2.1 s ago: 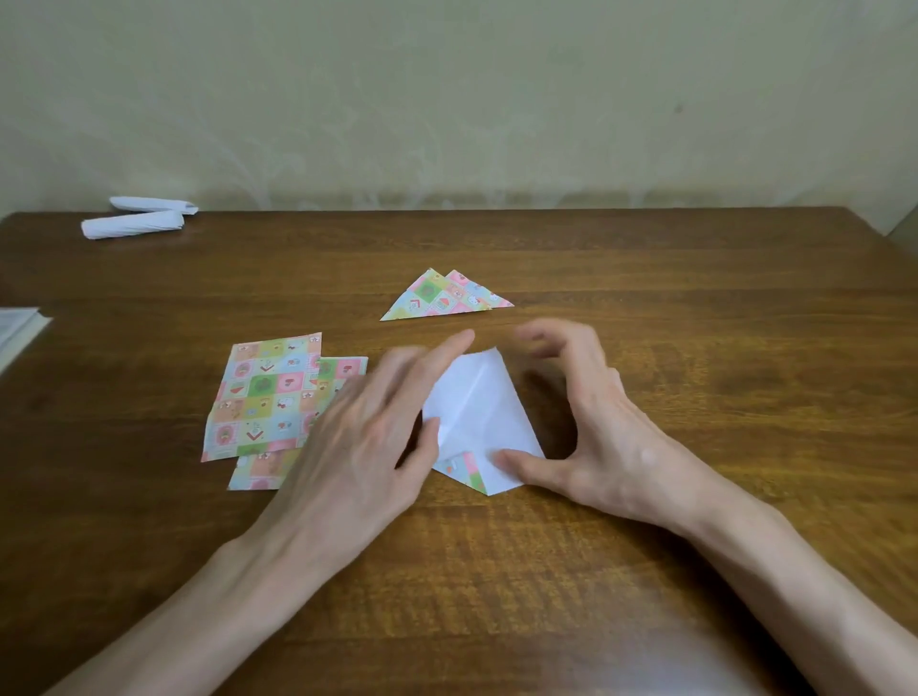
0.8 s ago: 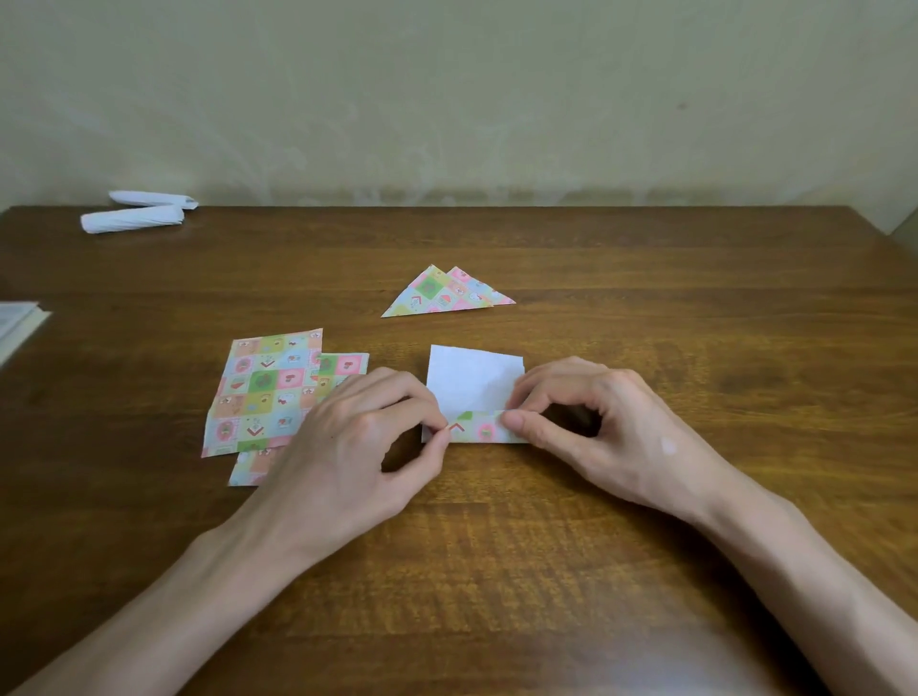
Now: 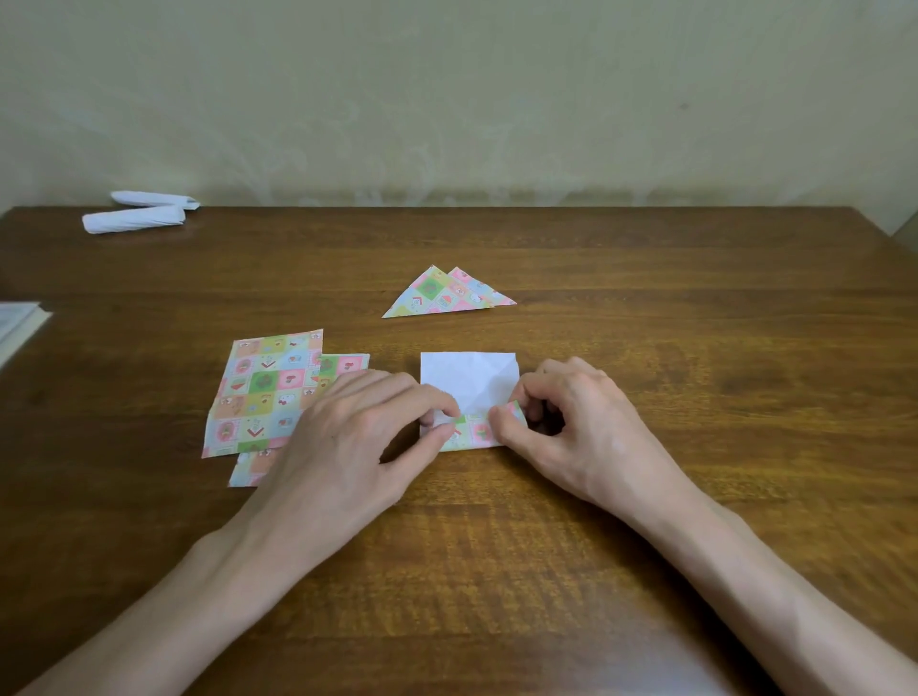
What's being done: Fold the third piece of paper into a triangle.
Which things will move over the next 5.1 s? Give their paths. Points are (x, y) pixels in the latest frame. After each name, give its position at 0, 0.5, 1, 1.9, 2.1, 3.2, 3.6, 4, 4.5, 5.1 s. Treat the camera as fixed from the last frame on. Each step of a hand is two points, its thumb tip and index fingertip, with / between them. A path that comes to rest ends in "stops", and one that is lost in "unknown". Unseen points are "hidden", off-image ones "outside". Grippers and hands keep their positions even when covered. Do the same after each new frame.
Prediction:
left hand: (448, 424)/(451, 423) (432, 451)/(450, 439) (433, 460)/(451, 443) (431, 462)/(443, 450) (430, 464)/(443, 451) (421, 429)/(433, 406) (447, 435)/(445, 420) (449, 431)/(449, 422) (448, 431)/(446, 420) (455, 439)/(447, 440)
right hand: (494, 414)/(533, 433) (493, 412)/(533, 431) (490, 411)/(529, 430) (491, 417)/(515, 416) (489, 412)/(497, 399) (454, 440)/(464, 431) (455, 439)/(463, 429) (454, 439)/(477, 425) (452, 445)/(475, 381) (467, 444)/(475, 372)

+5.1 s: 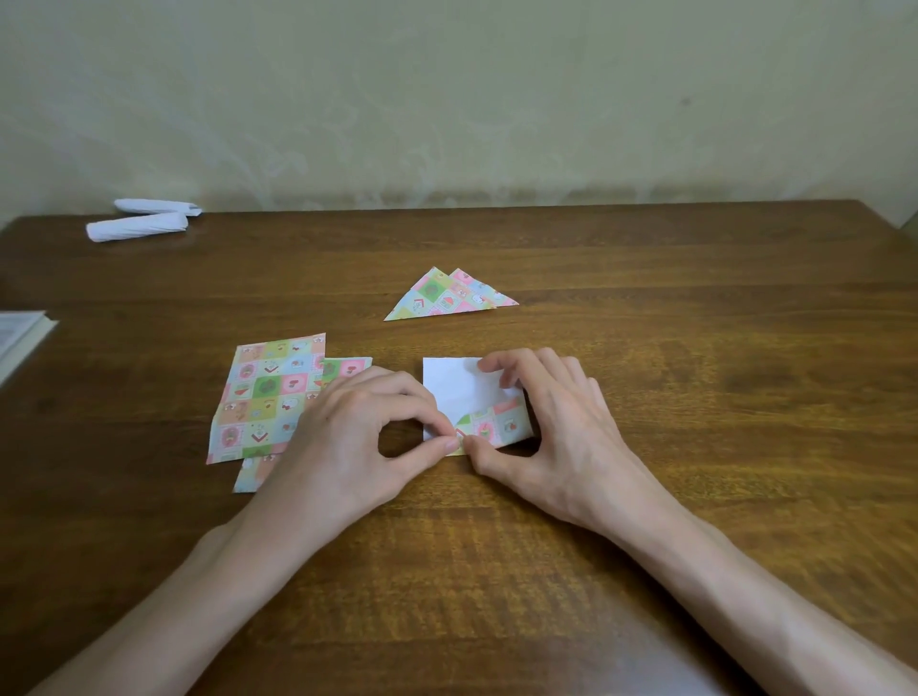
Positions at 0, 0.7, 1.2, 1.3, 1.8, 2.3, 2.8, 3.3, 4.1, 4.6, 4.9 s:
right hand: (471, 446)/(478, 373) (500, 440)/(494, 352) (506, 442)/(495, 356) (485, 445)/(491, 358) (454, 444)/(478, 360) (442, 454)/(479, 344) (454, 449)/(485, 345) (470, 444)/(492, 342) (499, 444)/(498, 347) (522, 439)/(506, 344) (532, 440)/(511, 340)

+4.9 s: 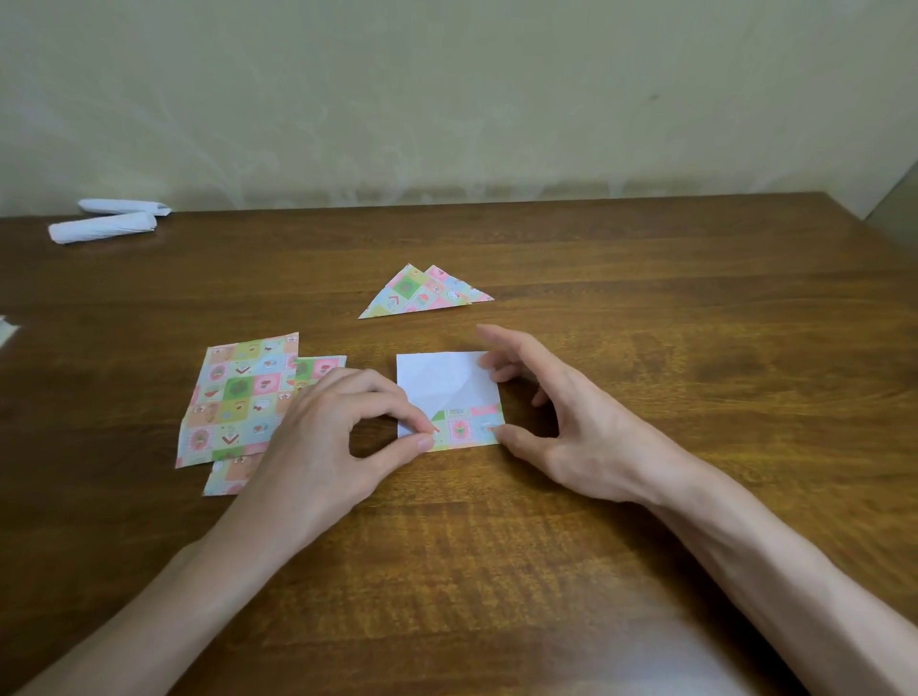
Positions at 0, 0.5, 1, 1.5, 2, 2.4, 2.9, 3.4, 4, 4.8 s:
pastel patterned origami paper: (450, 400) (449, 401) (452, 397) (454, 416) (475, 401) (494, 438) (447, 419) (431, 407) (430, 416) (436, 418)
left hand: (432, 437)/(431, 433) (432, 440)/(431, 433) (428, 440)/(423, 394) (427, 437)/(399, 356) (457, 454)/(451, 407) (440, 448)/(469, 434) (450, 448)/(439, 413) (420, 414)/(418, 332) (416, 427)/(424, 357) (420, 441)/(433, 411)
right hand: (507, 434)/(484, 335) (497, 412)/(476, 352) (464, 407)/(478, 346) (478, 397)/(482, 402) (501, 389)/(485, 319) (516, 391)/(488, 380) (489, 453)/(479, 431) (473, 411)/(473, 413) (464, 416)/(460, 396) (463, 414)/(447, 398)

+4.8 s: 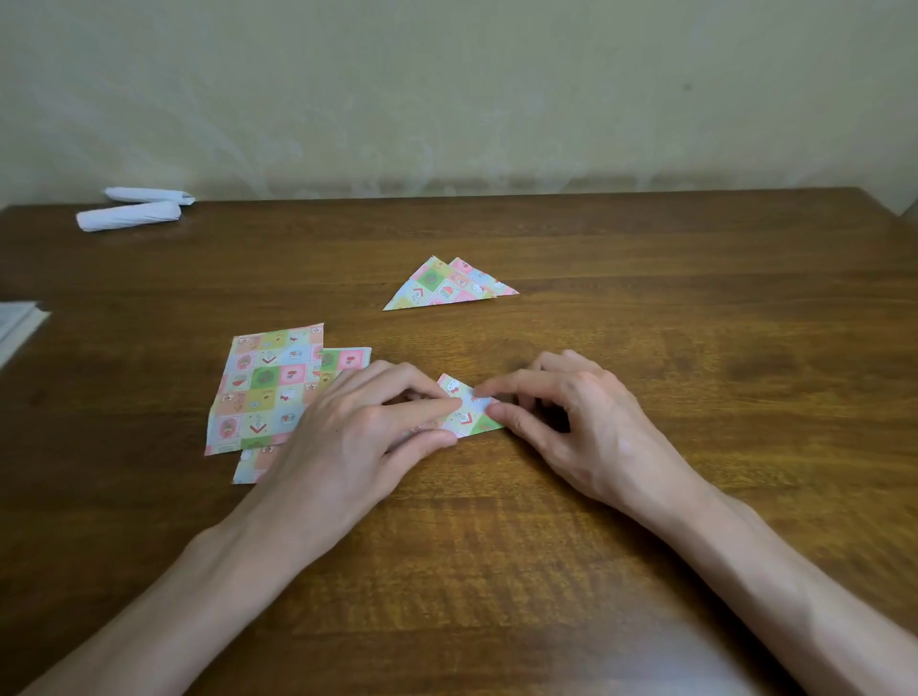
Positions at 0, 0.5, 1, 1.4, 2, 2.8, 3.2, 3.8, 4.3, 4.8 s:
left hand: (448, 434)/(459, 405) (455, 438)/(456, 417) (452, 405)/(459, 378) (449, 401)/(458, 369) (450, 407)/(460, 390) (439, 434)/(460, 414) (415, 459)/(449, 419) (405, 462)/(442, 398) (405, 461)/(438, 393) (424, 456)/(454, 402)
right hand: (491, 408)/(474, 392) (491, 408)/(474, 396) (468, 415)/(494, 414) (475, 410)/(495, 411) (472, 419)/(498, 416) (466, 421)/(490, 410) (465, 423)/(488, 411) (398, 454)/(472, 402) (409, 450)/(473, 400) (438, 442)/(473, 379)

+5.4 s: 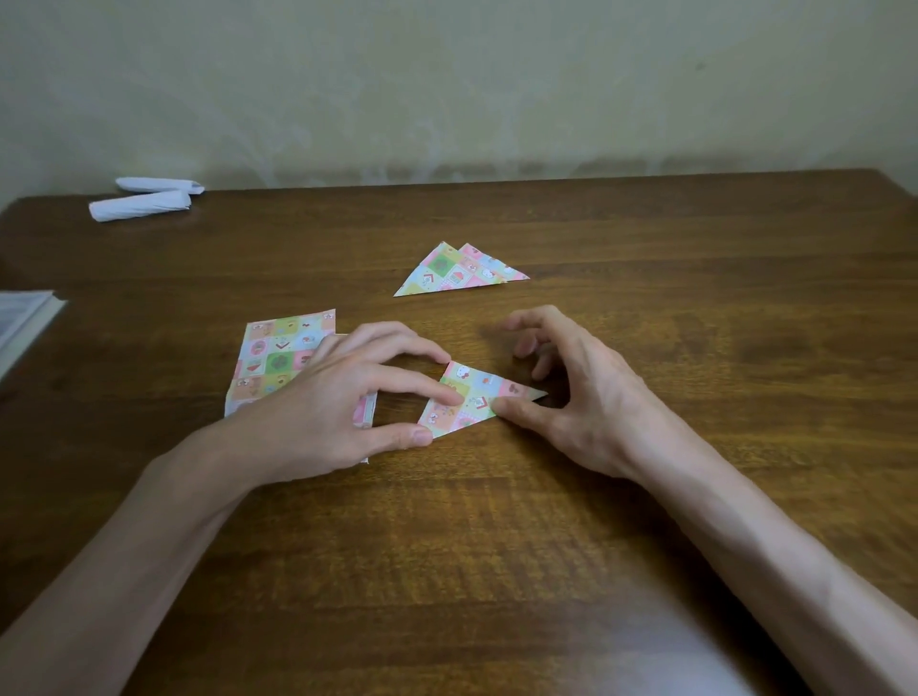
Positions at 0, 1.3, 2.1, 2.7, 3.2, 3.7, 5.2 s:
pastel patterned origami paper: (470, 396) (482, 395) (475, 399) (470, 377) (464, 382) (469, 365) (478, 263)
left hand: (439, 432)/(468, 403) (470, 438)/(466, 404) (457, 403)/(462, 383) (452, 395)/(467, 383) (451, 368)/(457, 357) (438, 354)/(445, 325) (298, 317)/(304, 290)
right hand: (494, 404)/(499, 325) (523, 386)/(504, 342) (468, 425)/(469, 393) (469, 409)/(475, 369) (484, 361)/(484, 362) (502, 345)/(494, 346) (520, 245)/(517, 240)

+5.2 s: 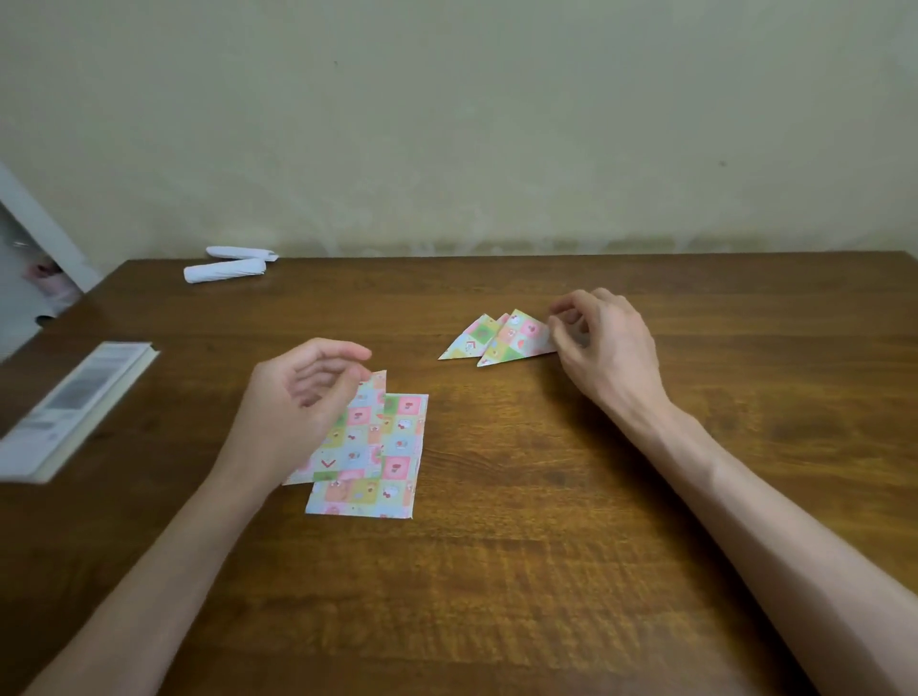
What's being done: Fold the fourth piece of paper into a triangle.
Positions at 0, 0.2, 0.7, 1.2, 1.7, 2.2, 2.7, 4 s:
pastel patterned origami paper: (349, 428) (349, 428) (334, 437) (333, 448) (314, 427) (480, 370) (538, 452) (533, 450)
left hand: (360, 379)/(367, 356) (359, 432)/(347, 360) (354, 422)/(344, 354) (366, 429)/(366, 386) (334, 385)/(331, 365) (467, 367)/(468, 346) (499, 461)/(506, 464) (542, 490)/(522, 476)
right hand: (557, 319)/(554, 314) (525, 336)/(521, 332) (458, 404)/(453, 389) (459, 411)/(452, 397) (455, 412)/(453, 396) (512, 392)/(512, 387) (569, 474)/(543, 448) (584, 475)/(566, 469)

